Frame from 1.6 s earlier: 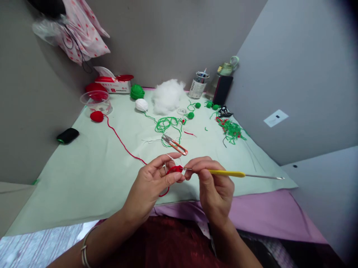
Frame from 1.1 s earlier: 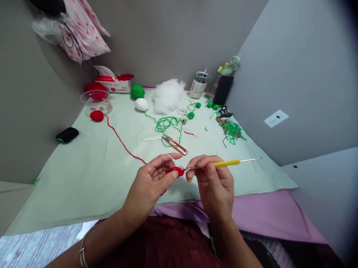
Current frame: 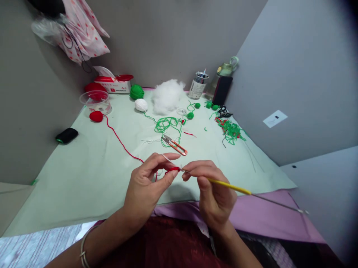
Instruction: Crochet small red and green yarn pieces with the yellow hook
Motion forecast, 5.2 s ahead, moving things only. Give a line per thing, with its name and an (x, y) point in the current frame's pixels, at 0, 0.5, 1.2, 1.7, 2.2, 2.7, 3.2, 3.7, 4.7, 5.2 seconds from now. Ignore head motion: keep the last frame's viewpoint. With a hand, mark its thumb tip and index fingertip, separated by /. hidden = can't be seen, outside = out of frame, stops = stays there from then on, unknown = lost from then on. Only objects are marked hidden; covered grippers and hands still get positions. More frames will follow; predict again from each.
yellow crochet hook: (229, 186) (219, 200) (207, 167) (209, 160) (206, 170) (206, 168) (207, 168) (218, 180) (201, 205) (203, 213)
small red and white crochet piece: (175, 170) (177, 167) (180, 184) (190, 178) (187, 185) (185, 184) (185, 182) (183, 171) (180, 167) (182, 169)
left hand: (178, 168)/(180, 158) (180, 165)/(176, 149) (171, 160)/(178, 150) (185, 180)/(186, 155) (171, 168)/(180, 157) (172, 165)/(184, 151) (177, 167)/(188, 158) (177, 165)/(174, 151) (181, 163)/(178, 149) (184, 166)/(177, 146)
right hand: (197, 176)/(186, 176) (189, 177)/(181, 172) (192, 171)/(184, 178) (200, 165)/(195, 173) (186, 181)/(192, 179) (185, 179)/(190, 179) (184, 176)/(189, 176) (187, 170)/(188, 172) (183, 176)/(180, 171) (186, 180)/(178, 175)

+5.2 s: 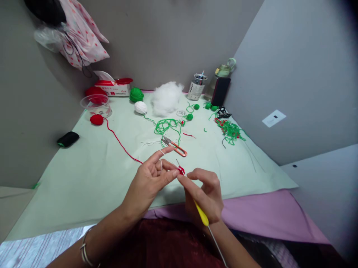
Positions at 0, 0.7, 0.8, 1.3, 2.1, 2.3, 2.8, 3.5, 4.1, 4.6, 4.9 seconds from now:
yellow crochet hook: (202, 214) (216, 173) (214, 177) (216, 176) (215, 165) (222, 173) (226, 176) (229, 187) (222, 182) (225, 185) (225, 185)
small red and white crochet piece: (181, 170) (177, 178) (179, 178) (172, 171) (177, 176) (177, 176) (178, 175) (179, 176) (180, 179) (181, 176) (182, 174)
left hand: (183, 168)/(176, 147) (179, 175)/(182, 156) (180, 174)/(183, 157) (179, 169)/(182, 157) (180, 172)/(180, 158) (179, 171)/(180, 159) (181, 172)/(181, 159) (182, 173)/(180, 158) (176, 158)/(188, 160) (173, 167)/(175, 161) (172, 163)/(173, 156)
right hand: (185, 181)/(177, 177) (197, 171)/(190, 174) (193, 172)/(186, 172) (191, 171)/(184, 169) (202, 165)/(194, 171) (203, 171)/(193, 173) (204, 172)/(194, 175) (199, 180)/(189, 180) (197, 177)/(185, 180) (196, 177)/(186, 179) (197, 175)/(187, 176)

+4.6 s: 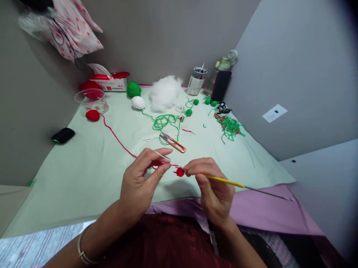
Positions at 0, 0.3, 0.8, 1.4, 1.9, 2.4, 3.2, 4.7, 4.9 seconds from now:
yellow crochet hook: (225, 181) (225, 181) (218, 195) (218, 191) (219, 183) (214, 182) (213, 177) (193, 207) (225, 174)
small red and white crochet piece: (180, 172) (180, 170) (177, 167) (179, 163) (178, 163) (181, 170) (179, 173) (178, 168) (175, 168)
left hand: (171, 162)/(173, 156) (169, 159)/(170, 151) (181, 167)/(175, 147) (179, 164)/(171, 145) (178, 164)/(170, 141) (182, 167)/(183, 151) (182, 166)/(184, 153) (182, 166)/(182, 150) (179, 165)/(180, 148)
right hand: (195, 173)/(185, 175) (196, 171)/(185, 172) (191, 175)/(180, 175) (190, 174)/(181, 172) (194, 170)/(185, 168) (191, 171)/(183, 167) (192, 168)/(183, 167) (185, 178)/(173, 172) (197, 168)/(187, 168)

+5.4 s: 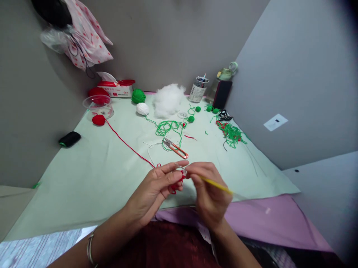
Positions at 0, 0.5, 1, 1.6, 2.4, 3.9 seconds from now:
yellow crochet hook: (216, 185) (217, 171) (216, 170) (213, 164) (223, 197) (223, 179)
left hand: (186, 171)/(187, 161) (186, 173)/(184, 157) (185, 170)/(185, 157) (184, 170)/(184, 155) (183, 172)/(181, 155) (187, 176)/(187, 159)
right hand: (194, 174)/(186, 170) (196, 168)/(189, 170) (199, 167)/(193, 170) (201, 163)/(194, 167) (195, 181)/(185, 179) (201, 173)/(193, 175)

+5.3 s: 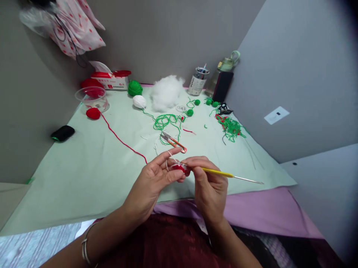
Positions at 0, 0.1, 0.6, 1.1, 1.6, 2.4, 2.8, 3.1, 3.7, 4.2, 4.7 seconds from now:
yellow crochet hook: (216, 172) (217, 173) (214, 168) (213, 164) (213, 165) (218, 172) (217, 167) (223, 168) (193, 214) (218, 174) (215, 169)
left hand: (186, 167)/(183, 149) (185, 167)/(183, 148) (188, 173)/(186, 153) (178, 163)/(182, 153) (166, 158)/(174, 146) (184, 170)/(184, 153) (182, 170)/(181, 153) (182, 171)/(180, 154) (184, 171)/(181, 152) (185, 167)/(182, 150) (184, 168)/(186, 152)
right hand: (193, 166)/(186, 166) (194, 166)/(186, 166) (196, 164)/(188, 168) (197, 159)/(188, 162) (196, 162)/(189, 166) (197, 167)/(189, 168) (200, 164)/(192, 167) (202, 167)/(193, 170) (179, 184)/(174, 173) (190, 167)/(182, 166) (195, 163)/(187, 165)

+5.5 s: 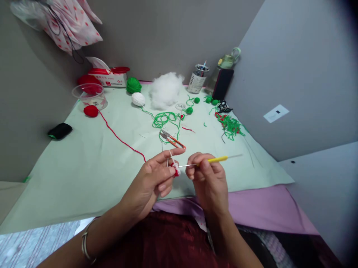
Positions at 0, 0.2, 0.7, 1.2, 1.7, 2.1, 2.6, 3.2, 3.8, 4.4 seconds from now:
yellow crochet hook: (215, 160) (217, 171) (217, 159) (228, 179) (213, 186) (216, 161) (225, 178) (199, 206) (197, 202) (219, 169)
small red and white crochet piece: (176, 171) (180, 169) (175, 169) (174, 164) (180, 169) (179, 169) (174, 167) (178, 167) stops
right hand: (200, 159)/(192, 164) (194, 164)/(187, 164) (203, 160)/(193, 164) (197, 169)/(188, 167) (191, 168)/(184, 164) (196, 160)/(188, 161) (199, 172)/(188, 170) (186, 177)/(176, 170) (186, 172)/(176, 168) (199, 165)/(190, 164)

